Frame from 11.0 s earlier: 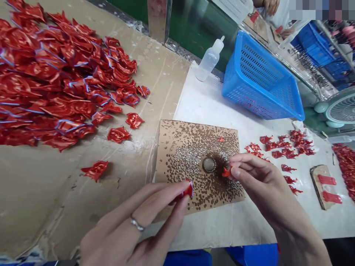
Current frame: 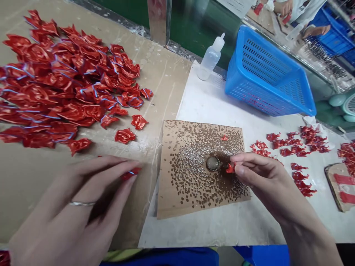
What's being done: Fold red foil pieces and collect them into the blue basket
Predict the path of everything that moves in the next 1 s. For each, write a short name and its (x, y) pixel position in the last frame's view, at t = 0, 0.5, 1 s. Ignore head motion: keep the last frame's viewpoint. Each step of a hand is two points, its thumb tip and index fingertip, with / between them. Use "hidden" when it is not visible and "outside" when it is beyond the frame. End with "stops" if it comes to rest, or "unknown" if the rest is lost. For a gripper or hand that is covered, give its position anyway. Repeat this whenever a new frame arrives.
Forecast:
small red piece: (230, 168) (249, 166) (254, 176)
right hand: (231, 167)/(231, 161) (251, 168)/(250, 163) (257, 176)/(256, 170)

